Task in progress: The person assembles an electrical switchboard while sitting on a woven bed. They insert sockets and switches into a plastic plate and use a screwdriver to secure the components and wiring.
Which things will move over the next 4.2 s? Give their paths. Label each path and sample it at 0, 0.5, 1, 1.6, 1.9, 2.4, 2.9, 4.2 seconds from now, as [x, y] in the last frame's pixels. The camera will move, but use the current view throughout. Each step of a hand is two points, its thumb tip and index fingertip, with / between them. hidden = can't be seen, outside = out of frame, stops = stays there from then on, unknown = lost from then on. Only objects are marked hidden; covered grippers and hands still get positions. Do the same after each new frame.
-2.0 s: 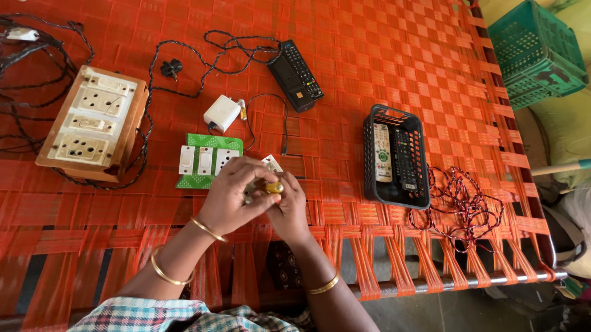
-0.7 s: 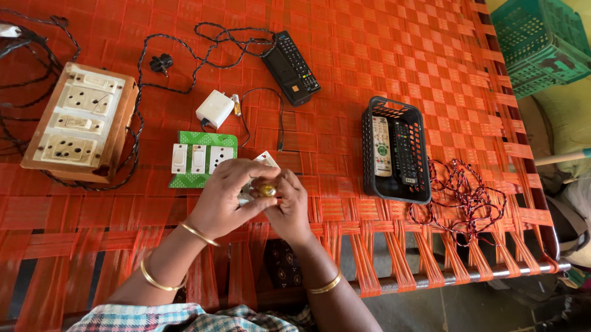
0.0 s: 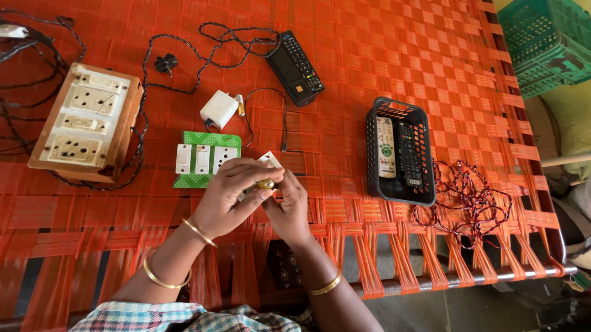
yellow-handled screwdriver: [265, 184] [256, 182] [267, 182] [320, 164] [309, 162] stops
left hand: [270, 193]/[278, 174] [266, 189]/[268, 173] [271, 188]/[268, 172] [251, 193]/[254, 179] [247, 187]/[254, 182] [252, 182]/[246, 180] [195, 152]/[198, 148] [232, 170]/[233, 156]
right hand: [261, 193]/[263, 175] [264, 193]/[258, 174] [259, 190]/[262, 172] [315, 165]/[314, 154] [308, 163]/[301, 157] [303, 164]/[296, 158] [301, 164]/[295, 156] [299, 165]/[299, 153]

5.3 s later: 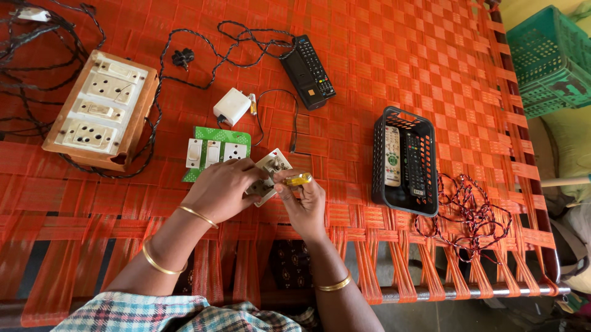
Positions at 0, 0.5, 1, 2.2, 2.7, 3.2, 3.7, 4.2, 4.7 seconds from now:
yellow-handled screwdriver: [295, 180] [291, 180] [289, 178] [281, 181] [284, 181] [247, 174] [258, 164] [265, 173] [267, 175]
white square socket plate: [269, 176] [270, 176] [266, 181] [271, 165] [269, 162] [263, 173] [266, 172] [269, 172] [271, 171]
left hand: [259, 200]/[261, 179] [258, 201]/[260, 182] [265, 172]/[273, 155] [284, 188]/[295, 180] [291, 187]/[295, 179] [259, 160]/[248, 157] [266, 171]/[273, 148] [278, 178]/[277, 168] [279, 183]/[277, 173]
right hand: [277, 185]/[281, 176] [274, 185]/[279, 176] [274, 184]/[282, 165] [257, 200]/[284, 158] [253, 196]/[285, 168] [245, 204]/[294, 172] [247, 203]/[292, 168] [251, 201]/[292, 168] [252, 202]/[294, 167]

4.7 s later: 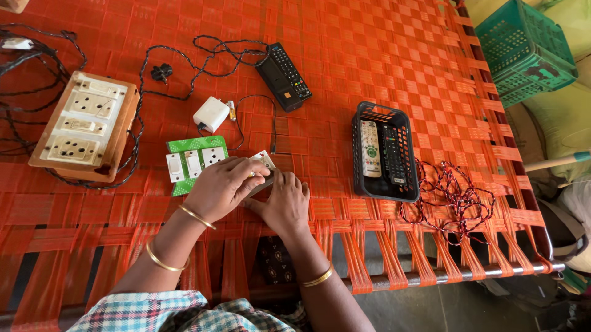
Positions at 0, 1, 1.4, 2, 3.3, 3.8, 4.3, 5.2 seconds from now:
yellow-handled screwdriver: [252, 173] [266, 177] [241, 172] hidden hidden hidden hidden hidden
white square socket plate: [259, 173] [261, 171] [256, 178] [249, 175] [242, 183] [245, 181] [245, 182] [238, 185]
left hand: [264, 180]/[261, 171] [273, 185]/[278, 170] [264, 172]/[242, 169] [257, 175]/[257, 144] [246, 212]/[233, 161] [247, 208]/[236, 160] [248, 213]/[239, 162] [241, 213]/[230, 163]
right hand: [243, 203]/[279, 167] [246, 202]/[276, 172] [242, 205]/[279, 170] [268, 176]/[273, 159] [250, 188]/[261, 186] [257, 189]/[270, 193] [264, 193]/[265, 195] [259, 194]/[263, 196]

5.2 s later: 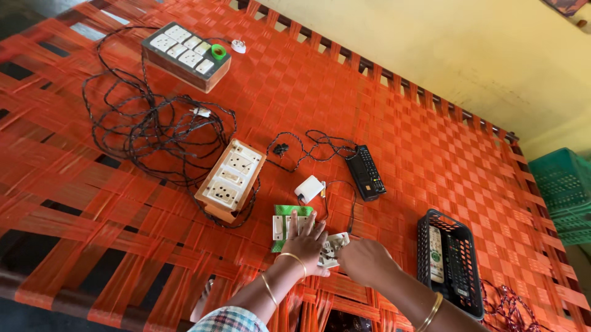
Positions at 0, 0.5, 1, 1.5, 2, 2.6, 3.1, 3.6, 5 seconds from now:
right hand: [347, 263]/[349, 265] [355, 264]/[355, 266] [353, 260]/[350, 260] [353, 265]/[357, 270] [349, 259]/[351, 261] [349, 261]/[351, 260] [353, 263]/[350, 271] [348, 265]/[351, 265] [349, 265]/[344, 248]

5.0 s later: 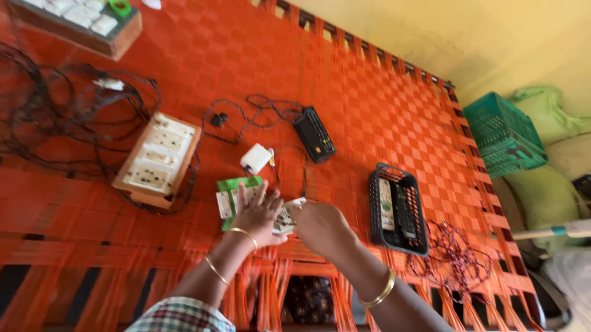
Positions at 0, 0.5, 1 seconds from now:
right hand: [303, 227]/[296, 211] [295, 209]/[300, 202] [301, 220]/[296, 205]

